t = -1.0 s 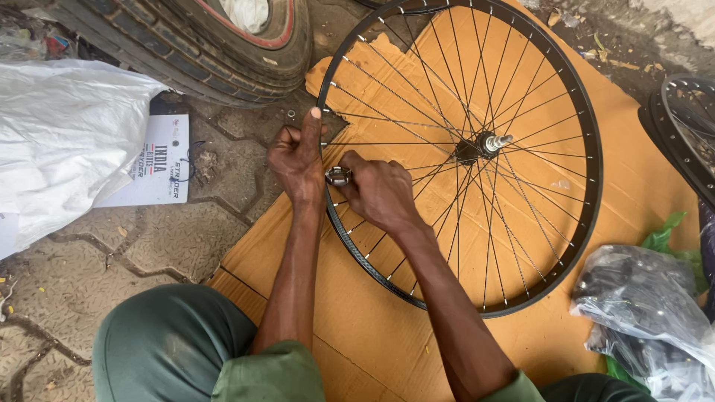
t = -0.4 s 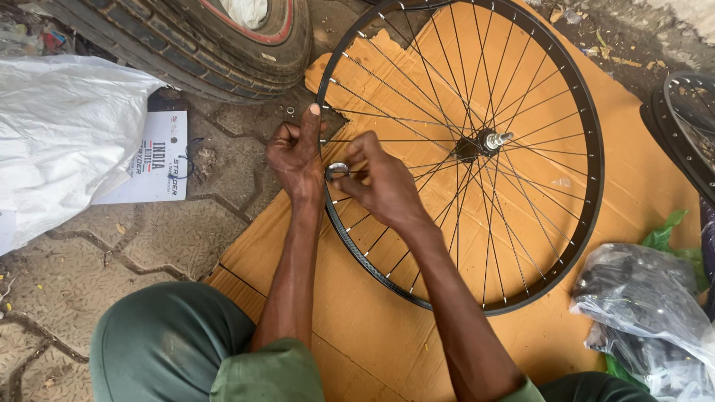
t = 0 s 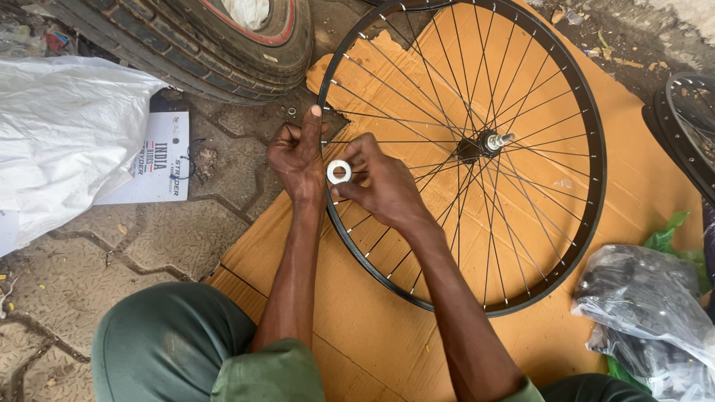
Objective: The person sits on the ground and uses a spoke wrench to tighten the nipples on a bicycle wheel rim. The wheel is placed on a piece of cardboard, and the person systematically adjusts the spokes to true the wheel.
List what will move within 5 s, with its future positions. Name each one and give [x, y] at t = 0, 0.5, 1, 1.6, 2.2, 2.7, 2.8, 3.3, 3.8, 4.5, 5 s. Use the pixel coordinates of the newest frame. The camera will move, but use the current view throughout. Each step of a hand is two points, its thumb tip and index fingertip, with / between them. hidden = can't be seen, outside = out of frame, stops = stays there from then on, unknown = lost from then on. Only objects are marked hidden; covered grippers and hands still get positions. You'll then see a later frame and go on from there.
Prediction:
round metal spoke wrench: [338, 172] [338, 174] [337, 171] [338, 173] [332, 172] [348, 138] [347, 136] [333, 135] stops
right hand: [335, 191]/[348, 163] [337, 188]/[353, 162] [332, 189]/[345, 178] [353, 183]/[345, 159] [347, 182]/[344, 178] [340, 155]/[343, 127] [346, 147]/[347, 138] [328, 156]/[334, 136] [333, 154]/[333, 141] [335, 150]/[345, 140] [329, 146]/[345, 145]

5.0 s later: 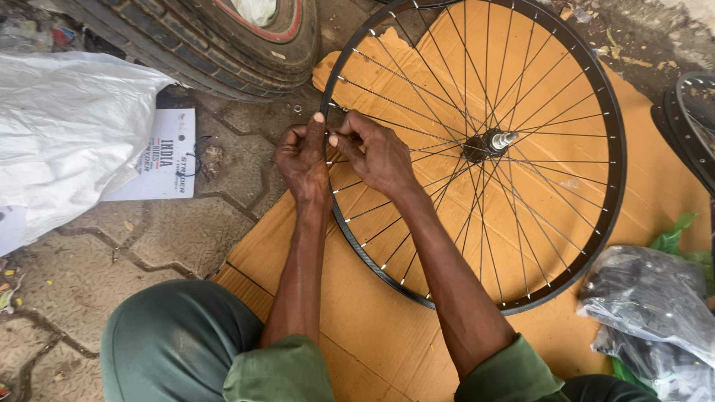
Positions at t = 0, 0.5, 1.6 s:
round metal spoke wrench: [334, 136] [335, 163] [336, 164]
left hand: [316, 116]/[320, 137] [314, 117]/[318, 134] [297, 120]/[318, 136]
right hand: [334, 144]/[350, 142] [342, 173]/[339, 150] [344, 181]/[348, 161]

